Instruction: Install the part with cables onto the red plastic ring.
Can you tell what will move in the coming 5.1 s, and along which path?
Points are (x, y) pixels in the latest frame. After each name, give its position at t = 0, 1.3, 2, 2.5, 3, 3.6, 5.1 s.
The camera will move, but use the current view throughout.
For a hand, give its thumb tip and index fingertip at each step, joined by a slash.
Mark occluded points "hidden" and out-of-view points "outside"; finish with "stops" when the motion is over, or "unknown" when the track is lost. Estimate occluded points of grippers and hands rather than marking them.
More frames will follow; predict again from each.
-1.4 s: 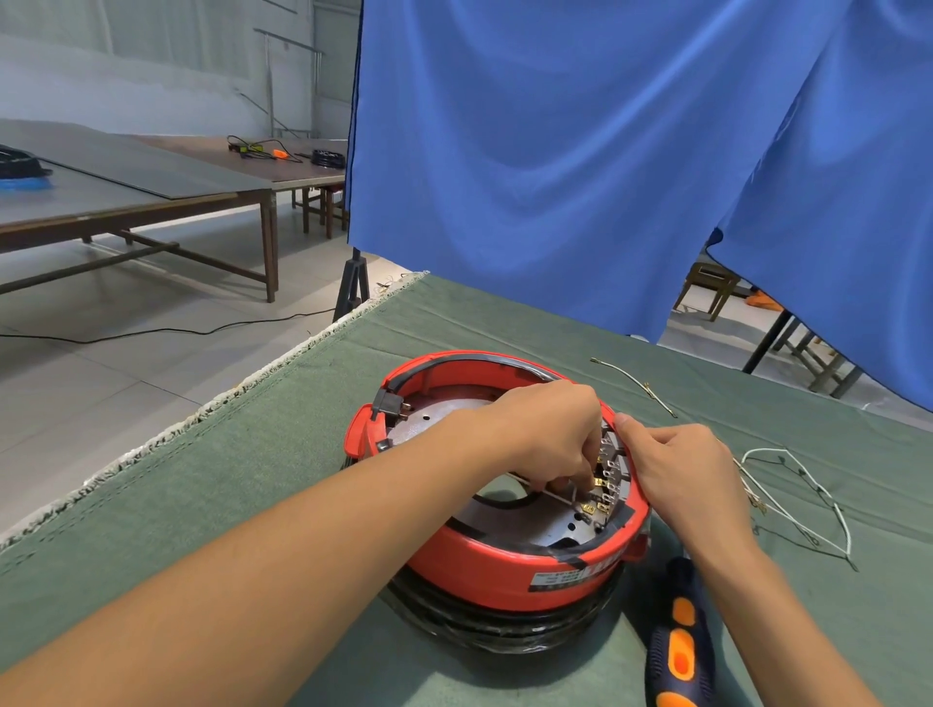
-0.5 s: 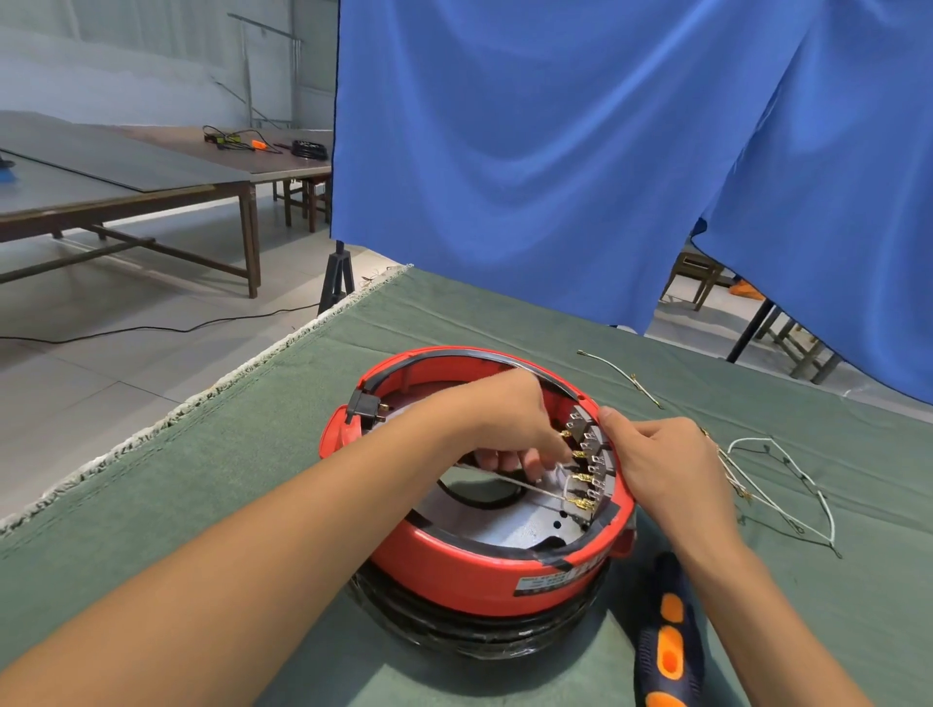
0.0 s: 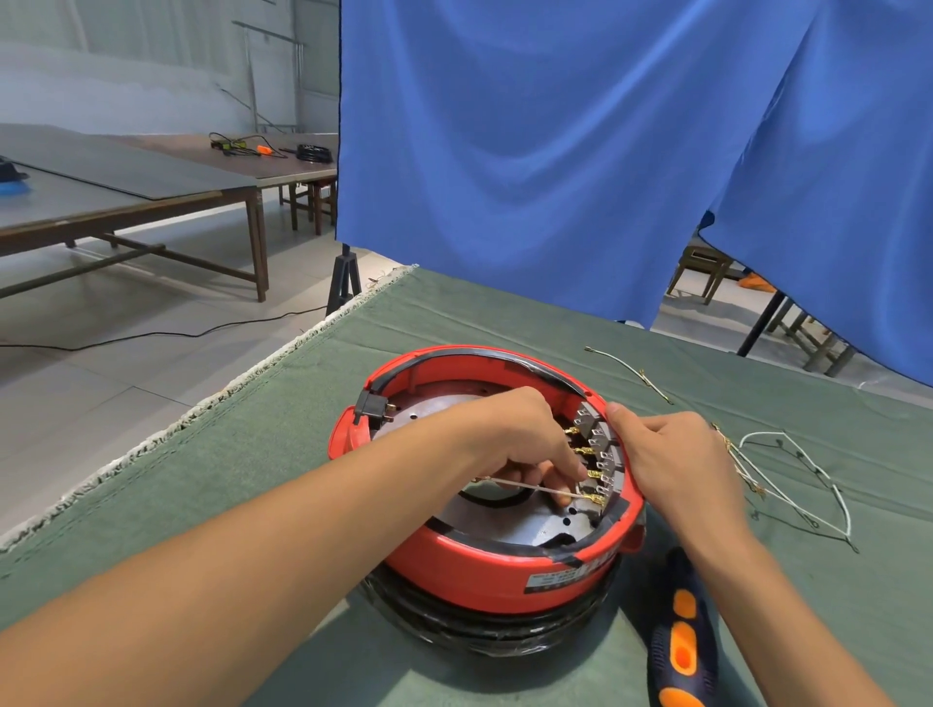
left hand: (581, 473)/(573, 481) (580, 493)/(588, 490) (569, 478)/(588, 482) (562, 479)/(581, 484) (568, 484)/(585, 487) (577, 489)/(588, 490) (595, 391)/(589, 384)
right hand: (610, 392)/(619, 472) (586, 402)/(594, 449) (589, 421)/(585, 449) (585, 420)/(584, 452) (586, 414)/(587, 450) (604, 401)/(605, 465) (666, 408)/(657, 409)

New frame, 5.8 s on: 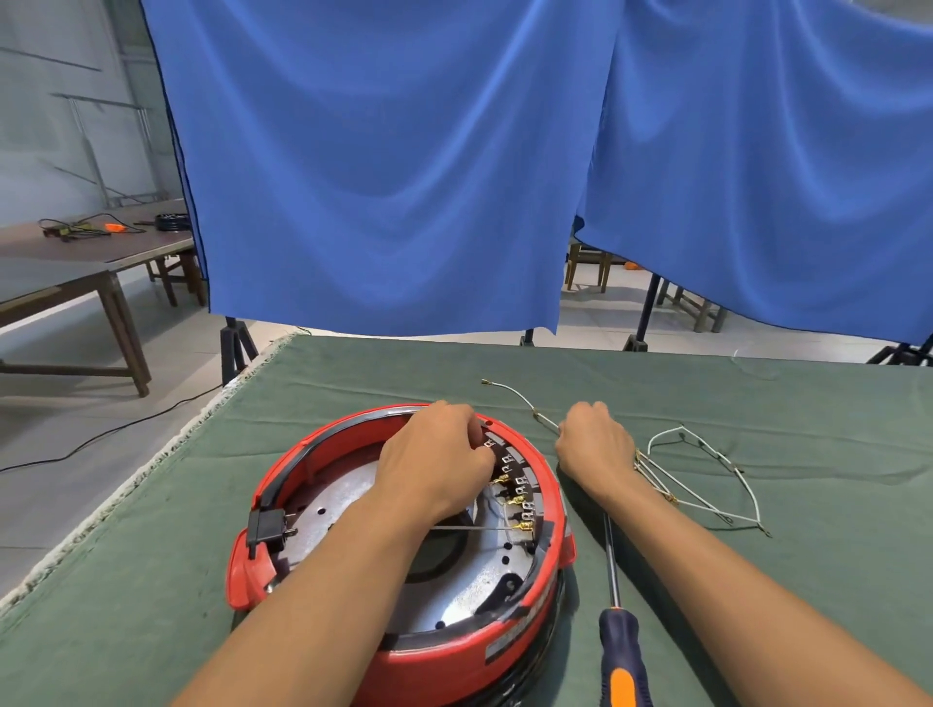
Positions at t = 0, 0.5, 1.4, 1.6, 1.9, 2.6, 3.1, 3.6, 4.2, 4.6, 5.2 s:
red plastic ring housing on black base: (404, 554) (408, 566) (399, 596) (399, 596) (399, 596) (398, 582) (462, 600) (463, 608) (467, 606) (467, 608) (458, 622)
short white wire with ring terminal: (566, 431) (525, 410) (488, 417) (490, 427) (495, 447) (492, 455) (486, 461) (397, 461) (390, 513) (380, 525) (381, 504)
left hand: (477, 442)/(480, 444) (482, 437)/(506, 452) (459, 412)/(485, 431) (466, 416)/(484, 426) (474, 421)/(501, 448) (296, 466)/(309, 440) (310, 507)/(363, 465) (314, 499)/(342, 485) (327, 486)/(328, 468) (322, 489)/(336, 478) (368, 505)/(364, 519)
right hand: (573, 430)/(573, 429) (542, 409)/(540, 422) (541, 457)/(519, 411) (535, 434)/(519, 427) (495, 452)/(496, 456) (487, 455)/(479, 471) (489, 445)/(475, 474) (369, 448)/(368, 500) (361, 522)/(362, 551) (352, 531)/(342, 564) (360, 511)/(357, 552)

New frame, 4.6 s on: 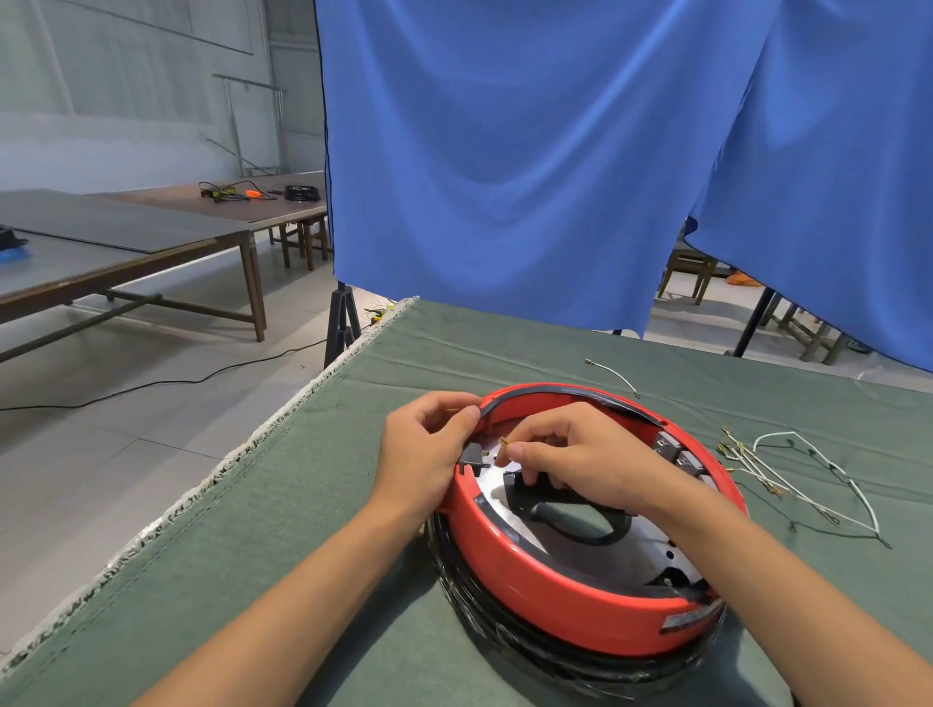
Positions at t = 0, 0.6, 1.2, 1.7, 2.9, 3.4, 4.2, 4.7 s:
red plastic ring housing on black base: (586, 525) (588, 524) (589, 522) (590, 521) (586, 506) (592, 479) (594, 481) (597, 548)
short white wire with ring terminal: (515, 449) (521, 432) (510, 457) (507, 456) (549, 413) stops
longer white wire with brass terminals: (615, 372) (615, 372) (615, 372) (615, 372) (615, 372) (602, 362) (608, 312) (556, 381)
left hand: (472, 412)/(485, 405) (517, 426)/(520, 432) (475, 412)/(486, 390) (473, 411)/(486, 388) (486, 399)/(504, 377) (505, 368)/(525, 357) (513, 370)/(534, 359) (503, 407)/(517, 390)
right hand: (500, 445)/(495, 465) (507, 431)/(506, 459) (492, 451)/(487, 462) (490, 448)/(481, 456) (567, 388)/(569, 402) (599, 370)/(606, 380) (620, 319)/(622, 329) (573, 390)/(579, 401)

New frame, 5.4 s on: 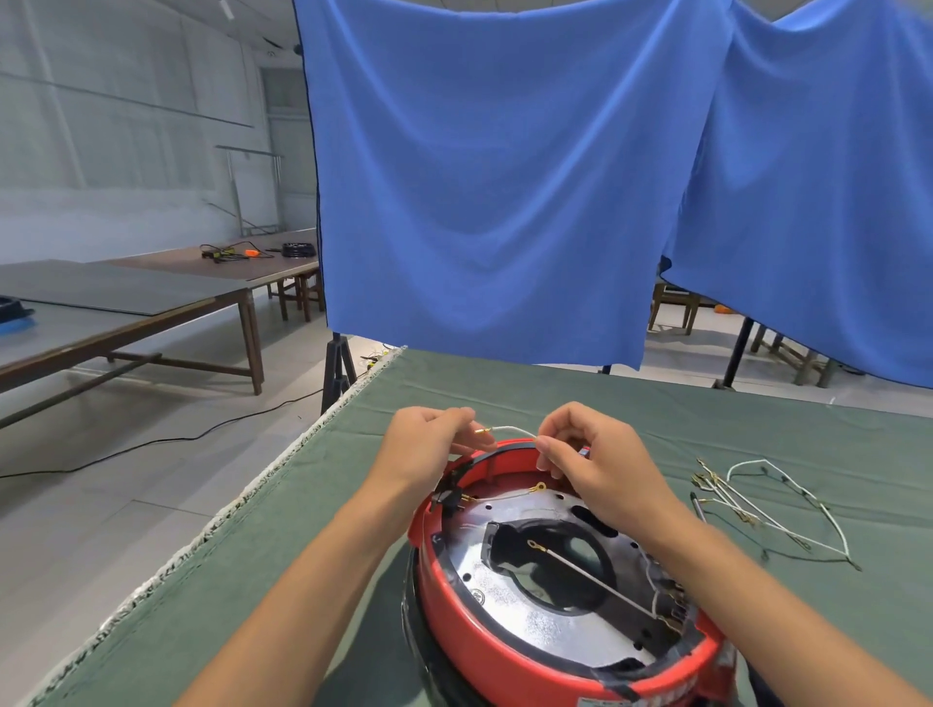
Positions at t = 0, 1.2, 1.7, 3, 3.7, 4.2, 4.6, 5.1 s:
longer white wire with brass terminals: (515, 430) (512, 448) (502, 449) (467, 511) stops
left hand: (467, 411)/(490, 441) (504, 440)/(498, 459) (510, 435)/(504, 451) (461, 458)/(477, 452) stops
right hand: (537, 438)/(540, 447) (503, 458)/(500, 440) (504, 454)/(504, 460) (477, 496)/(476, 501) stops

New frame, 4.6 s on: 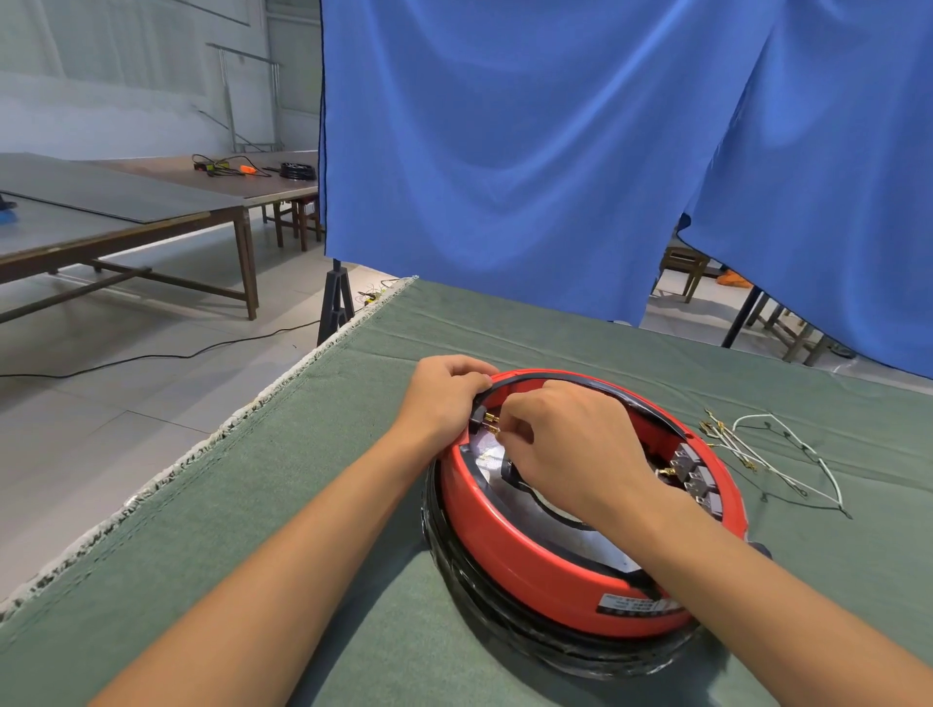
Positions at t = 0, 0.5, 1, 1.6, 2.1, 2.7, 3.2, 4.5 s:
longer white wire with brass terminals: (499, 426) (497, 426) (497, 426) (502, 425) (550, 435) (560, 431) (513, 436) (501, 431)
left hand: (481, 382)/(505, 379) (482, 381)/(503, 380) (483, 382)/(503, 380) (482, 379)/(502, 379) (528, 360)/(533, 375) (528, 367)/(530, 372) (482, 365)/(491, 364) (483, 376)/(501, 383)
right hand: (502, 410)/(496, 420) (505, 410)/(498, 424) (505, 411)/(498, 423) (489, 420)/(489, 429) (518, 399)/(517, 407) (522, 383)/(523, 386) (505, 434)/(507, 448) (500, 426)/(488, 430)

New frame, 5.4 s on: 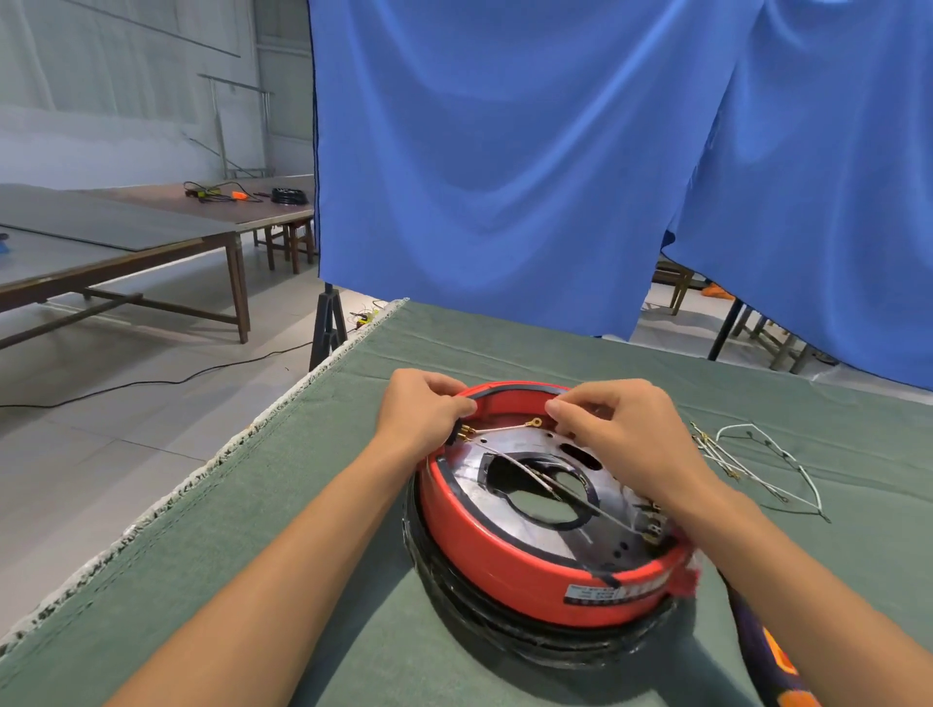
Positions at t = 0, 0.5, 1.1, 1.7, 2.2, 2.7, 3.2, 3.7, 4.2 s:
red plastic ring housing on black base: (551, 513) (517, 464) (558, 433) (569, 422) (569, 423) (589, 426) stops
bunch of white wires: (758, 466) (758, 466) (758, 466) (781, 456) (757, 454) (761, 452) (745, 459) (759, 466) (737, 459)
left hand: (472, 406)/(476, 401) (525, 379)/(537, 383) (678, 431)/(640, 437) (676, 427)/(644, 433) (681, 429)/(650, 429) (669, 427)/(647, 445) (665, 420)/(640, 448) stops
right hand: (547, 400)/(547, 423) (582, 396)/(583, 436) (746, 449)/(738, 443) (709, 457)/(715, 459) (743, 459)/(743, 468) (716, 449)/(725, 479) (733, 470)/(725, 481) (705, 452)/(691, 440) (718, 431)/(717, 437)

